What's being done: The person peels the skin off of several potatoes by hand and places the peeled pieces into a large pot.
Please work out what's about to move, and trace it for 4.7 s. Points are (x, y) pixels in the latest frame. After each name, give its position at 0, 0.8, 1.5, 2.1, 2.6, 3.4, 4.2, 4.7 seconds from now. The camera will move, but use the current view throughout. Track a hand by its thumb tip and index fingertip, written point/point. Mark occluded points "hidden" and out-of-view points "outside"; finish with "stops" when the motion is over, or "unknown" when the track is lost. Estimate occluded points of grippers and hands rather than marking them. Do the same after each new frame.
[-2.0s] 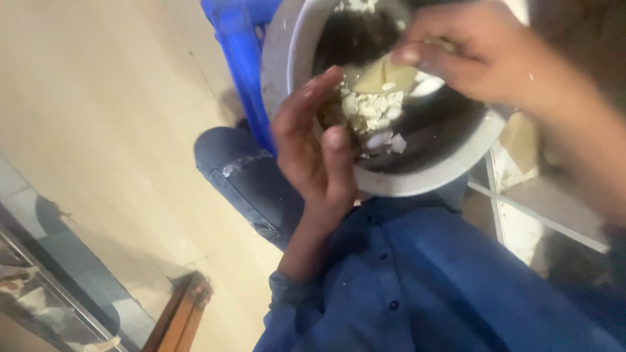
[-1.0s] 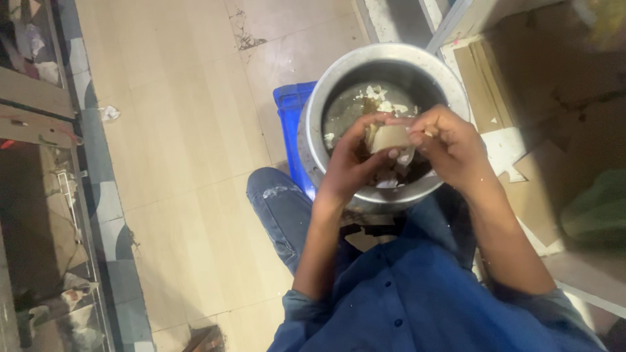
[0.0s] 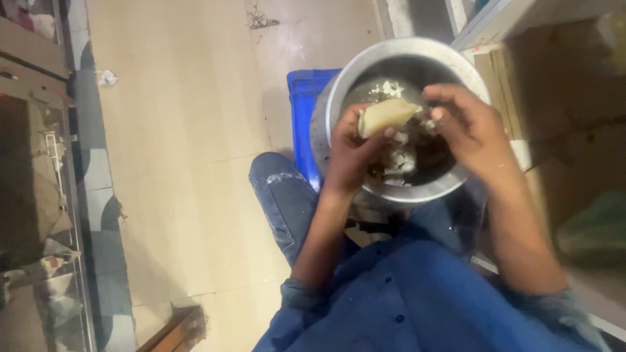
large pale yellow potato piece: (386, 115) (425, 118) (429, 120) (438, 122) (365, 125) (348, 97) (349, 102) (368, 109)
small yellow potato chunk: hidden (385, 111) hidden hidden hidden hidden (421, 130) (411, 115)
left hand: (392, 130)/(382, 110) (394, 136)/(384, 97) (394, 134)/(392, 107) (382, 127)/(368, 126) (370, 128)/(371, 111) (350, 95)/(353, 86) (354, 103)/(356, 88) (394, 127)/(385, 90)
right hand: (431, 124)/(423, 97) (435, 121)/(428, 114) (439, 121)/(433, 112) (439, 129)/(443, 117) (401, 126)/(394, 96) (395, 156)/(393, 155) (417, 121)/(403, 111) (411, 122)/(403, 110)

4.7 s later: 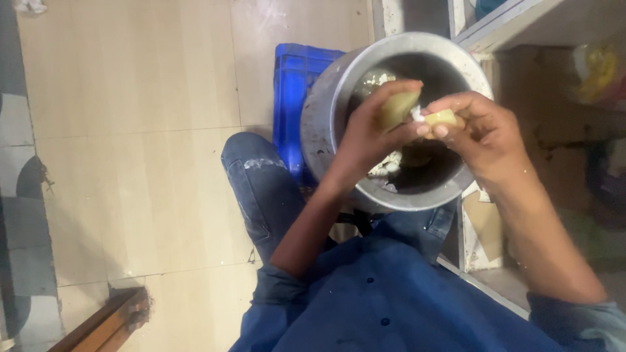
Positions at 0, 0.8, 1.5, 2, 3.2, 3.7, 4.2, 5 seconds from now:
large pale yellow potato piece: (397, 106) (395, 102) (384, 109) (399, 111) (423, 116) (434, 115) (434, 115) (429, 148)
small yellow potato chunk: (440, 119) (471, 123) outside hidden hidden hidden hidden hidden
left hand: (424, 130)/(419, 88) (408, 107)/(408, 88) (386, 121)/(393, 88) (407, 133)/(409, 79) (413, 127)/(425, 95) (408, 110)/(407, 86) (409, 115)/(412, 90) (393, 98)/(382, 69)
right hand: (439, 127)/(433, 113) (484, 134)/(482, 109) outside (404, 117)/(404, 79) (439, 118)/(439, 101) (417, 126)/(432, 92) (419, 131)/(434, 99) (420, 168)/(433, 113)

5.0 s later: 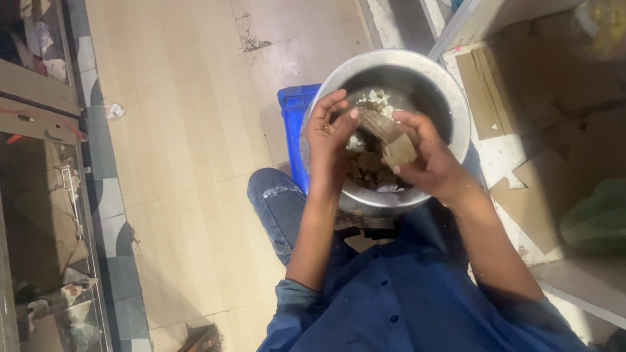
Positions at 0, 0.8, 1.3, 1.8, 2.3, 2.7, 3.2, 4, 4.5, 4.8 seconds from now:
large pale yellow potato piece: (400, 151) (420, 135) (440, 129) (427, 136) (423, 140) (421, 141) (414, 149) (383, 113) (376, 111) (374, 113)
left hand: (355, 115)/(343, 93) (348, 115)/(334, 100) (370, 131)/(366, 105) (381, 120)/(386, 103) (388, 127)/(388, 110) (394, 137)/(397, 129) (389, 132)/(387, 119) (382, 127)/(386, 93) (370, 123)/(381, 94) (364, 123)/(375, 95)
right hand: (395, 170)/(396, 119) (412, 143)/(412, 127) (451, 132)/(441, 112) (433, 141)/(427, 119) (426, 146)/(424, 122) (421, 148)/(421, 123) (416, 163)/(413, 123) (393, 131)/(399, 117) (385, 136)/(385, 129) (399, 138)/(395, 132)

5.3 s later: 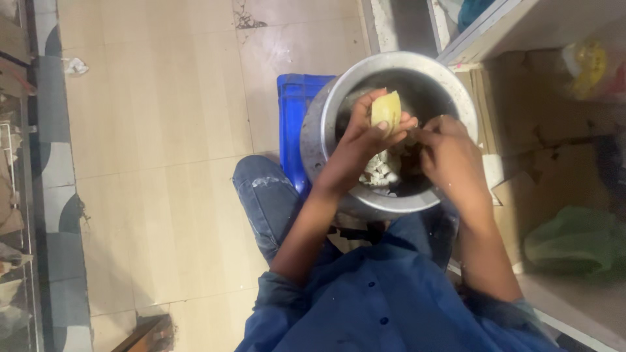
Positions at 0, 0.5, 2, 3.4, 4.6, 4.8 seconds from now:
large pale yellow potato piece: (385, 111) (393, 117) (381, 109) (375, 109) (371, 120) (369, 119)
left hand: (384, 125)/(385, 93) (395, 133)/(403, 101) (377, 113)/(386, 88) (372, 106)/(380, 90) (370, 113)/(381, 106) (365, 107)/(379, 98)
right hand: (426, 149)/(416, 134) (402, 127)/(404, 118) (397, 149)/(394, 143) (385, 173)/(389, 167) (388, 130)/(381, 121) (383, 139)/(375, 128)

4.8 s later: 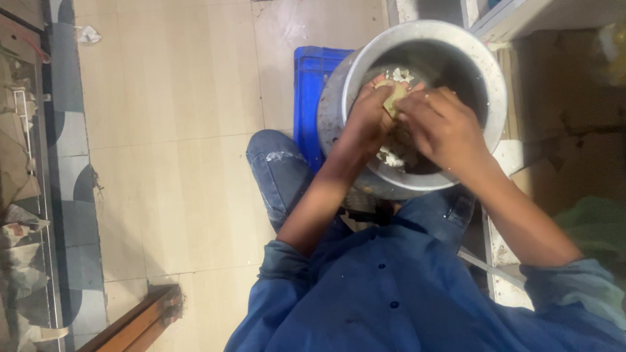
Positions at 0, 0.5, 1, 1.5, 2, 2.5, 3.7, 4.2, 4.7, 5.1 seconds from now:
large pale yellow potato piece: (392, 97) (397, 98) (388, 95) (399, 98) (398, 93) (433, 113) hidden hidden hidden hidden
left hand: (390, 84)/(405, 74) (395, 86)/(396, 71) (385, 84)/(392, 67) (380, 69)/(414, 75) (387, 75)/(402, 66) (424, 106)/(438, 97) (375, 71)/(412, 63) (373, 90)/(360, 62) (376, 87)/(369, 57) (378, 72)/(374, 39)
right hand: (408, 117)/(401, 104) (453, 75)/(463, 80) (474, 174)/(532, 141) (395, 159)/(384, 105) (446, 209)/(437, 163) (439, 120)/(447, 87) (392, 156)/(387, 100) (390, 102)/(381, 86) (371, 146)/(372, 146) (371, 137)/(369, 138)

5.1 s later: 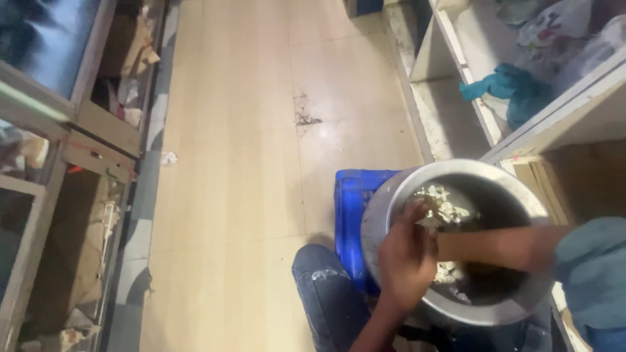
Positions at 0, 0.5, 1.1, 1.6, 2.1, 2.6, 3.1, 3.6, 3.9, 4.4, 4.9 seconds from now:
brown unpeeled potato piece: hidden hidden (457, 255) (465, 261) (458, 251) (455, 281) (453, 266) (474, 265) (462, 265) (469, 268) (474, 265)
left hand: (430, 232)/(422, 203) (432, 238)/(422, 212) (472, 268)/(463, 225) (469, 276)/(441, 206) (448, 246)/(439, 210) (447, 242)/(443, 213) (433, 235)/(433, 215) (456, 251)/(462, 247) (446, 243)/(448, 218) (478, 282)/(474, 255) (478, 274)/(473, 250)
right hand: (420, 252)/(417, 251) (429, 243)/(420, 240) (476, 254)/(470, 232) (488, 242)/(484, 245) (479, 271)/(485, 232) (454, 259)/(456, 263) (457, 275)/(449, 256) (484, 270)/(475, 252) (488, 266)/(480, 242) (479, 259)/(477, 260) (483, 257)/(478, 257)

